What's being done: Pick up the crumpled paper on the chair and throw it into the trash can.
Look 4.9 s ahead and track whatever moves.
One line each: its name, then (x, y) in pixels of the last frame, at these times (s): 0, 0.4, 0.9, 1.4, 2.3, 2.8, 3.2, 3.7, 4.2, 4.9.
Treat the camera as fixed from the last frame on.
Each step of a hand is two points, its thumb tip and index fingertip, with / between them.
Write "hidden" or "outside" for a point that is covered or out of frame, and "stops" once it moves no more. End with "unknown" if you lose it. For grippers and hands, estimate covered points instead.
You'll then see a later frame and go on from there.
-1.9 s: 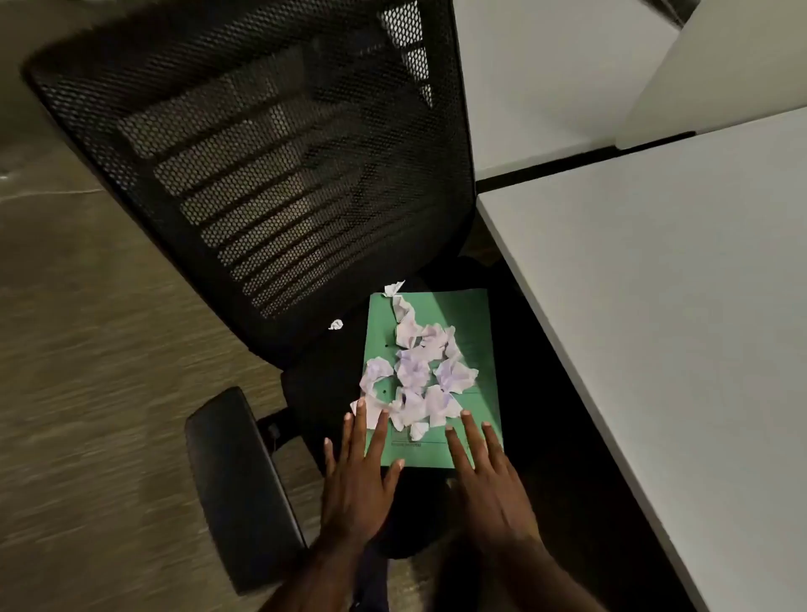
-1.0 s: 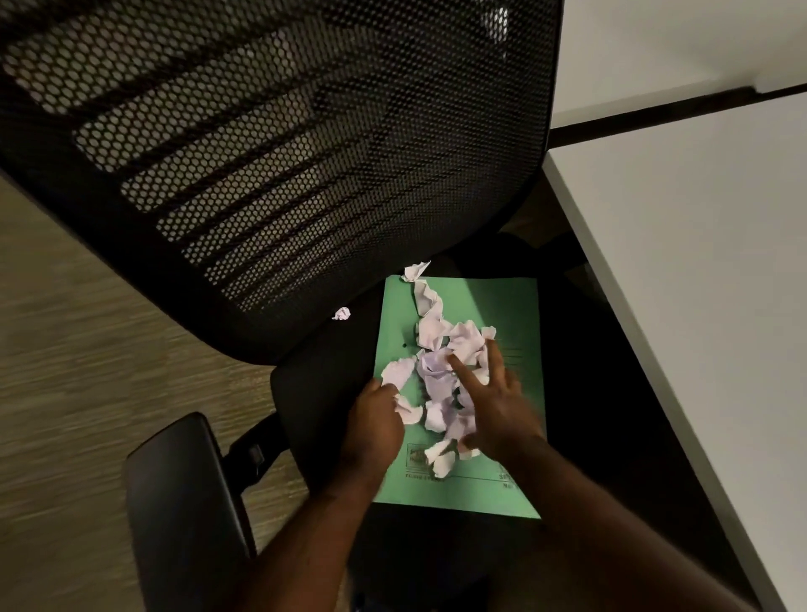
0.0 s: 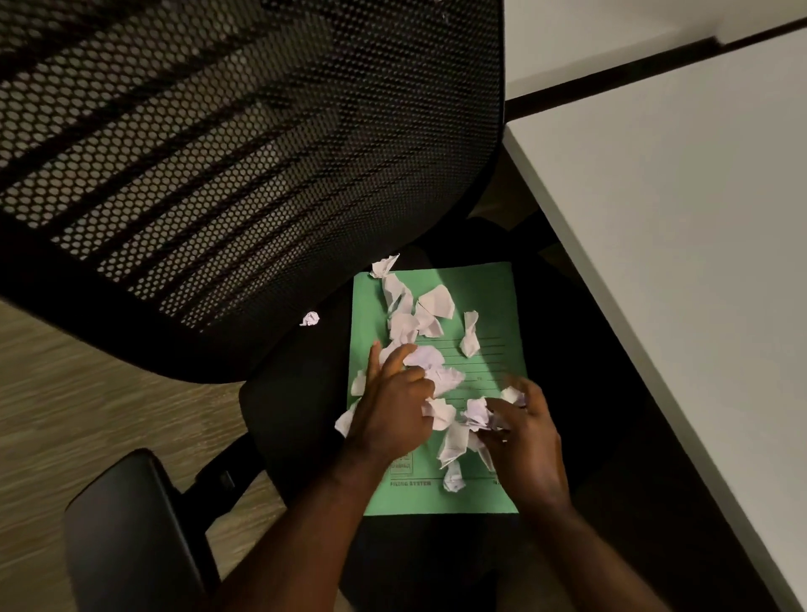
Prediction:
crumpled white paper bunch: (422, 382) (430, 380) (429, 374) (419, 385) outside outside outside outside hidden hidden
crumpled white paper bunch: (472, 423) (469, 429) (472, 424) (465, 427) outside outside outside outside hidden hidden
left hand: (420, 413)/(423, 408) (407, 400)/(419, 392) (414, 381)/(408, 383) (400, 395)/(399, 396) outside outside outside outside outside outside
right hand: (476, 440)/(474, 404) (470, 442)/(472, 412) (474, 435)/(479, 405) (470, 446)/(485, 416) outside outside outside outside outside outside

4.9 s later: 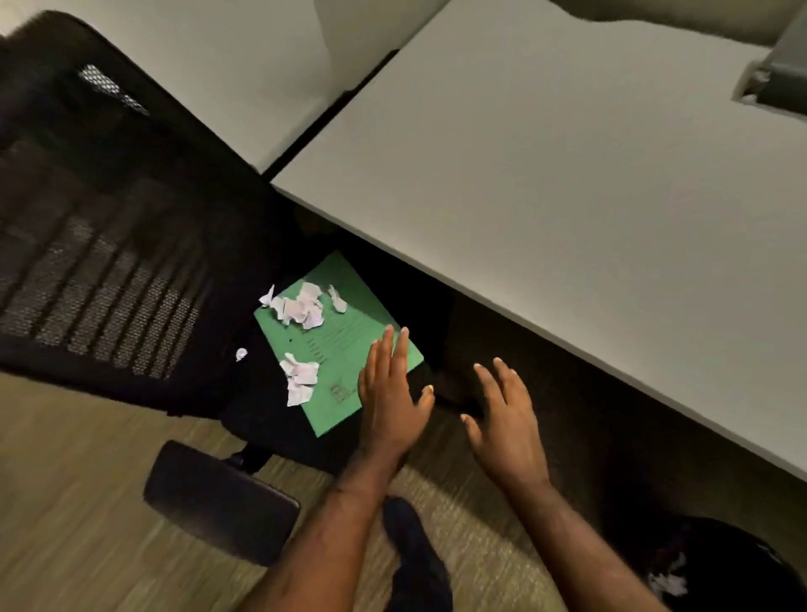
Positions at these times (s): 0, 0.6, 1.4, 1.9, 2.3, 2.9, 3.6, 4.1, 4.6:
crumpled white paper wad: (299, 377) (299, 377) (285, 369) (275, 354) (275, 359) (277, 353) (337, 367) (503, 421) (734, 583)
crumpled white paper scraps: (305, 313) (305, 313) (305, 313) (301, 307) (295, 315) (325, 350) (387, 365) (604, 463) outside
left hand: (429, 388)/(401, 329) (316, 399)/(285, 348) (284, 358)/(286, 371) (275, 339)/(272, 353) (271, 343)/(273, 357) (275, 337)/(275, 350) (347, 351)/(343, 352) (522, 411)/(516, 424) (773, 588)/(738, 595)
right hand: (464, 420)/(481, 365) (346, 381)/(337, 346) (341, 326)/(345, 327) (280, 316)/(302, 280) (288, 322)/(296, 304) (330, 369)/(316, 358) (374, 388)/(378, 383) (592, 465)/(588, 459) outside

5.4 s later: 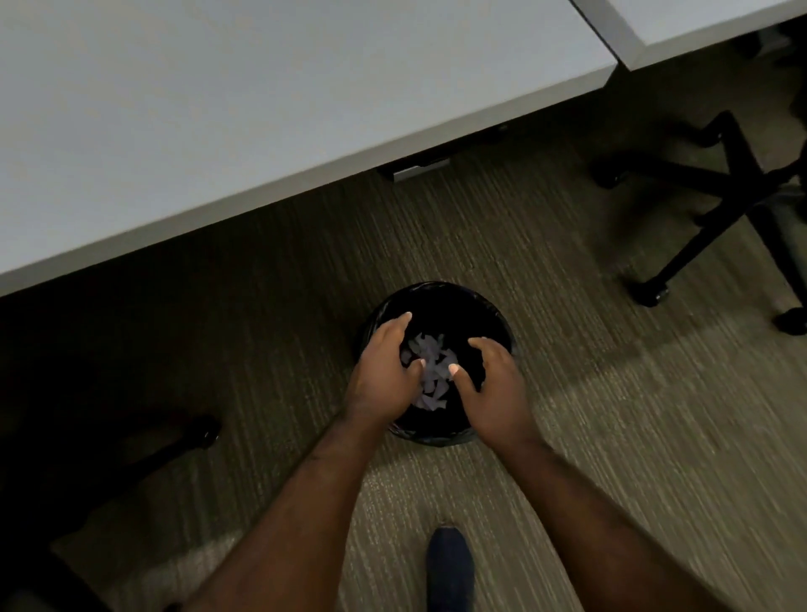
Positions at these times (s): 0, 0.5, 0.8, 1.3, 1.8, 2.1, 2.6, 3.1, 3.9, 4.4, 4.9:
left hand: (421, 358)/(405, 312) (95, 454)/(64, 416) outside outside outside outside outside outside outside outside outside
right hand: (454, 365)/(471, 342) (165, 441)/(156, 408) outside outside outside outside outside outside outside outside outside

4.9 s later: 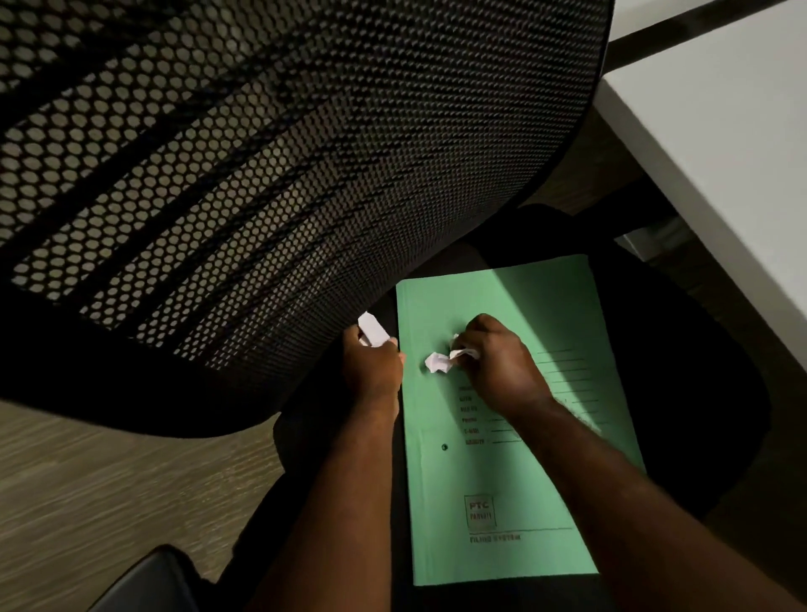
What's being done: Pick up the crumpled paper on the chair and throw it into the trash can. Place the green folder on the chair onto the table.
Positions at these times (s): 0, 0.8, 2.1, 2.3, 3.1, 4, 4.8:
small crumpled paper bits: (373, 332) (541, 420) outside outside hidden hidden hidden
crumpled white paper pieces: (449, 358) (610, 536) outside outside hidden hidden hidden
left hand: (391, 342)/(369, 325) (540, 459)/(554, 449) outside outside outside outside (443, 477)/(435, 481)
right hand: (456, 355)/(452, 354) (639, 570)/(645, 554) outside outside outside outside (630, 491)/(664, 479)

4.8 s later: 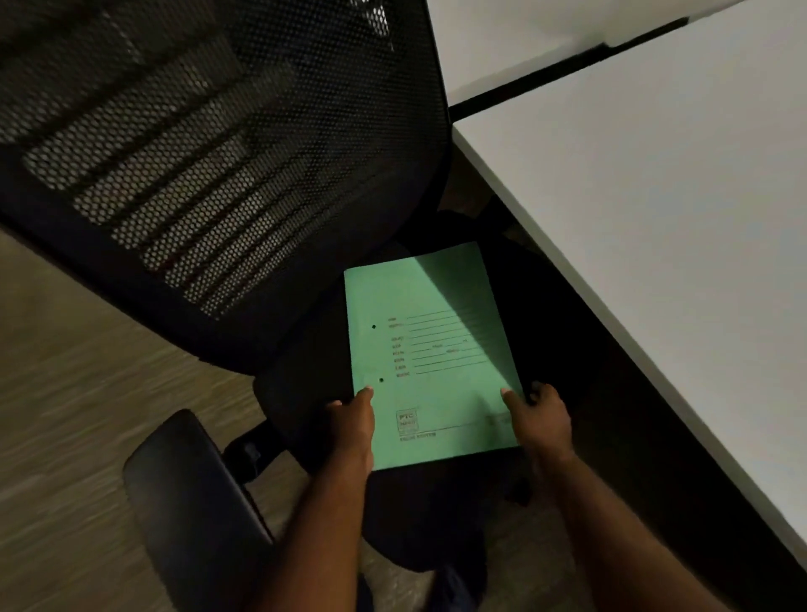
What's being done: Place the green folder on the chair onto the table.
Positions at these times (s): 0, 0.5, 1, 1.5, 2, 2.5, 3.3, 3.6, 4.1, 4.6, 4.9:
green folder: (430, 352) (431, 357) (430, 383) (469, 328) (789, 280) outside outside outside outside outside outside
left hand: (375, 390)/(374, 401) (382, 404)/(377, 409) (354, 448)/(343, 445) (301, 497)/(292, 471) outside/(452, 584) unknown
right hand: (503, 388)/(531, 385) (504, 396)/(509, 399) (531, 450)/(535, 454) (662, 538)/(666, 556) unknown

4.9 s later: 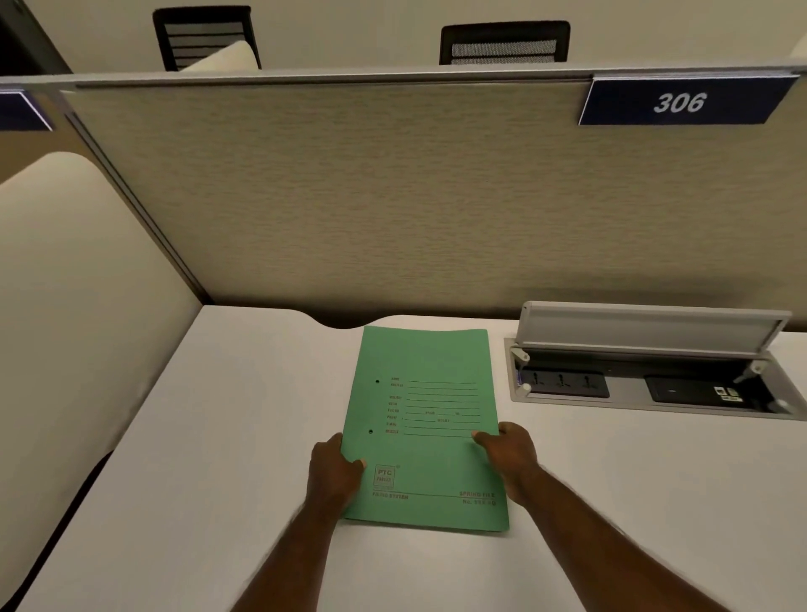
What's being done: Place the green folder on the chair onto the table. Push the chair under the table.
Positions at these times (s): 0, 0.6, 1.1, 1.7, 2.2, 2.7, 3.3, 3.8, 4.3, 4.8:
green folder: (425, 421) (390, 422) stops
left hand: (357, 465)/(356, 451) (352, 496)/(323, 444) outside unknown
right hand: (475, 434)/(478, 432) (468, 523)/(488, 472) outside unknown

